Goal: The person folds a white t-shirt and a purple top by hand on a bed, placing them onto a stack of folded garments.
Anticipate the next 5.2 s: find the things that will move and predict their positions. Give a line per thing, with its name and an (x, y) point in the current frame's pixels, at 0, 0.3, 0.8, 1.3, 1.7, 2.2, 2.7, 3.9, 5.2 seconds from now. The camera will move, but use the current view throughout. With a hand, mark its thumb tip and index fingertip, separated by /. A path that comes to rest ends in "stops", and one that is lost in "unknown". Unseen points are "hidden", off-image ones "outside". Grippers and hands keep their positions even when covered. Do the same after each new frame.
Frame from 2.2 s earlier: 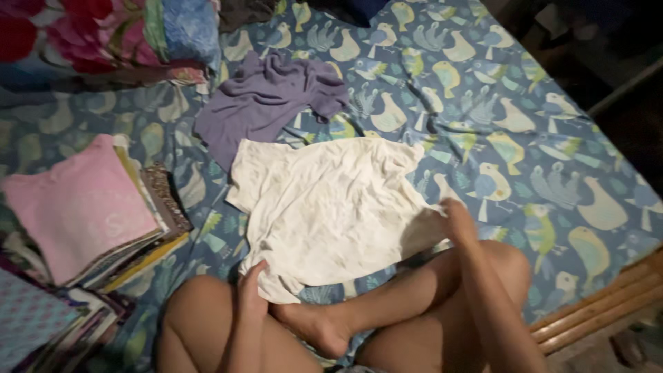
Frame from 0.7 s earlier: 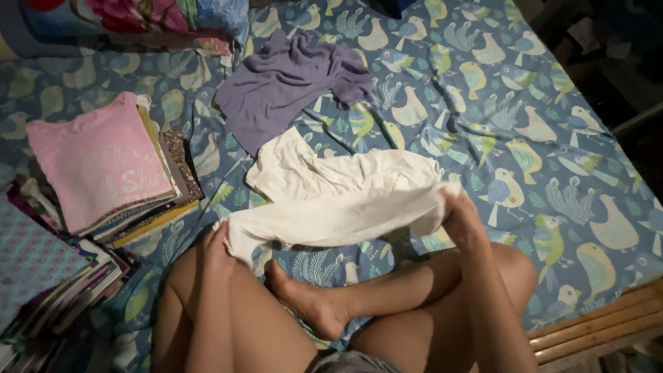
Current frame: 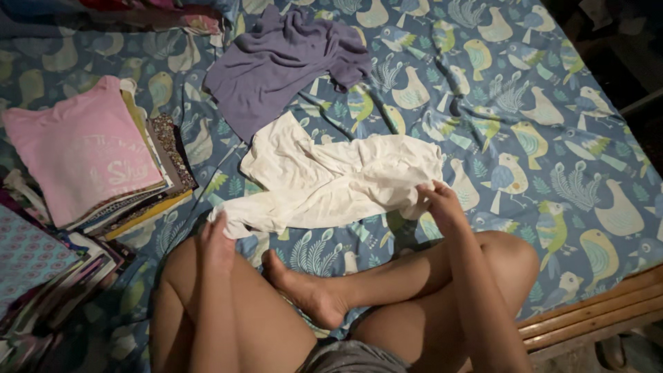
white t-shirt: (331, 186) (338, 186) (336, 186) (341, 160) (350, 194) (349, 187) (366, 51) (346, 151) (343, 126)
left hand: (222, 216)/(226, 208) (223, 216)/(219, 207) (208, 213)/(203, 205) (172, 176)/(164, 161) (206, 216)/(199, 198) (205, 100)/(200, 89) (179, 65)/(146, 27) (289, 253)/(274, 226) (242, 180)/(227, 166)
right hand: (424, 186)/(418, 186) (466, 181)/(465, 179) (470, 196)/(468, 200) (537, 148)/(544, 141) (516, 203)/(508, 191) (506, 100)/(499, 89) (563, 97)/(565, 101) (423, 227)/(418, 196) (448, 145)/(455, 137)

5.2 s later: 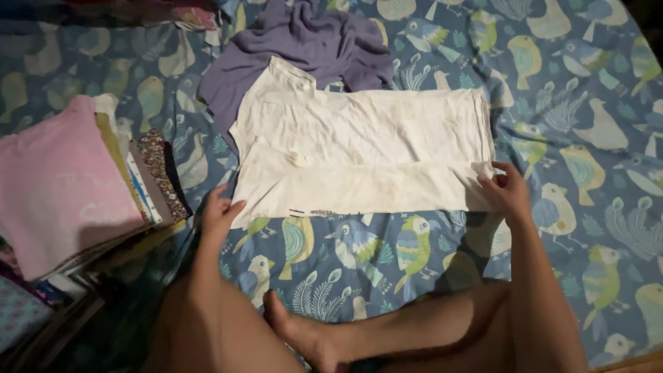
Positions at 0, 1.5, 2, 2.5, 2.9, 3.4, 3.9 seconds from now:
white t-shirt: (359, 153) (365, 195) stops
left hand: (243, 205)/(227, 188) (338, 253)/(324, 226) (341, 250)/(327, 223) (342, 250)/(327, 224) (340, 253)/(326, 227) (337, 253)/(322, 226) (305, 236)/(284, 213)
right hand: (482, 179)/(492, 166) (376, 235)/(387, 206) (481, 198)/(505, 182) (492, 194)/(519, 181) (392, 221)/(408, 196) (457, 206)/(480, 192) (396, 223)/(418, 200)

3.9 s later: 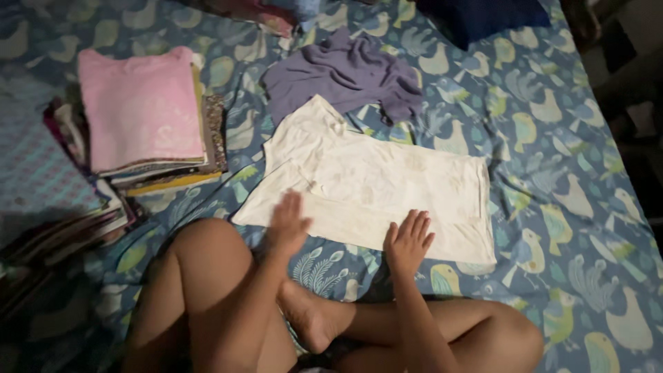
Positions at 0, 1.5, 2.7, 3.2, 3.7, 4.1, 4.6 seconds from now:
left hand: (311, 219)/(298, 193) (249, 218)/(239, 210) (242, 222)/(238, 217) (295, 255)/(280, 218) (293, 256)/(280, 220) (294, 254)/(279, 217) (268, 179)/(261, 175)
right hand: (394, 224)/(416, 211) (302, 160)/(301, 148) (323, 227)/(326, 218) (283, 228)/(290, 201) (287, 225)/(295, 197) (294, 218)/(303, 192) (291, 220)/(298, 194)

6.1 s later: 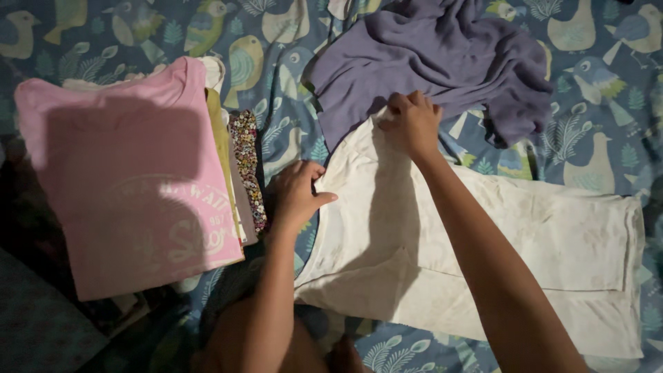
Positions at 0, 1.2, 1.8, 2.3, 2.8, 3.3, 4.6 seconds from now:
white t-shirt: (466, 249) (451, 278) (445, 270) (459, 277) (464, 281) stops
left hand: (337, 196)/(322, 172) (308, 189)/(313, 183) (417, 278)/(414, 261) (405, 277)/(411, 270) (401, 286)/(409, 281) (456, 296)/(456, 265) (461, 302)/(465, 270)
right hand: (381, 124)/(392, 106) (550, 240)/(553, 232) (603, 223)/(617, 223) (633, 294)/(636, 293) (617, 307)/(636, 306) (544, 271)/(551, 251) (554, 275)/(578, 250)

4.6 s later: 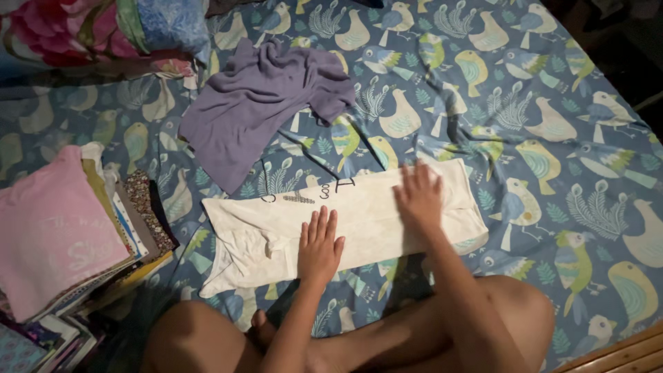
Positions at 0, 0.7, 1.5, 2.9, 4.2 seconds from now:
white t-shirt: (345, 226) (345, 226) (340, 221) (329, 213) (342, 222)
left hand: (342, 238)/(332, 211) (341, 236)/(331, 209) (238, 244)/(232, 254) (215, 188)/(212, 178) (266, 201)/(253, 179)
right hand: (394, 187)/(402, 164) (426, 183)/(441, 163) (344, 220)/(351, 192) (229, 251)/(221, 245) (266, 241)/(269, 212)

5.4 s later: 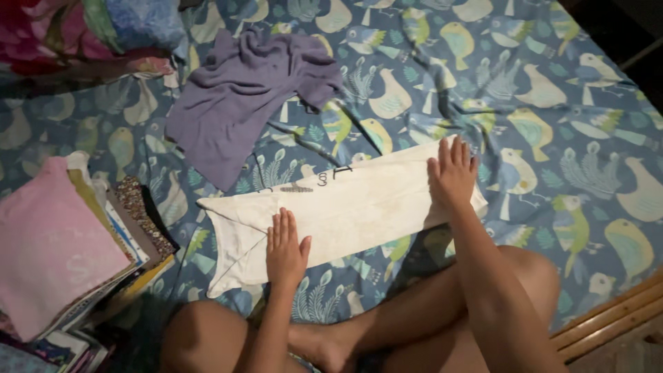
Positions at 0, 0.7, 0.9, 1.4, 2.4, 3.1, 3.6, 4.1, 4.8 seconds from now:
white t-shirt: (342, 214) (341, 210) (321, 217) (286, 229) (250, 232) stops
left hand: (309, 237)/(289, 212) (309, 236)/(291, 212) (300, 227)/(296, 211) (272, 239)/(286, 230) (271, 218)/(262, 199) (231, 220)/(216, 197) (232, 216)/(212, 197) (234, 218)/(214, 199) (279, 228)/(255, 210)
right hand: (432, 162)/(445, 140) (445, 160)/(458, 160) (400, 162)/(398, 167) (286, 293)/(278, 272) (278, 230)/(274, 203) (224, 230)/(223, 200) (274, 182)/(277, 156) (307, 224)/(311, 197) (309, 226)/(314, 199)

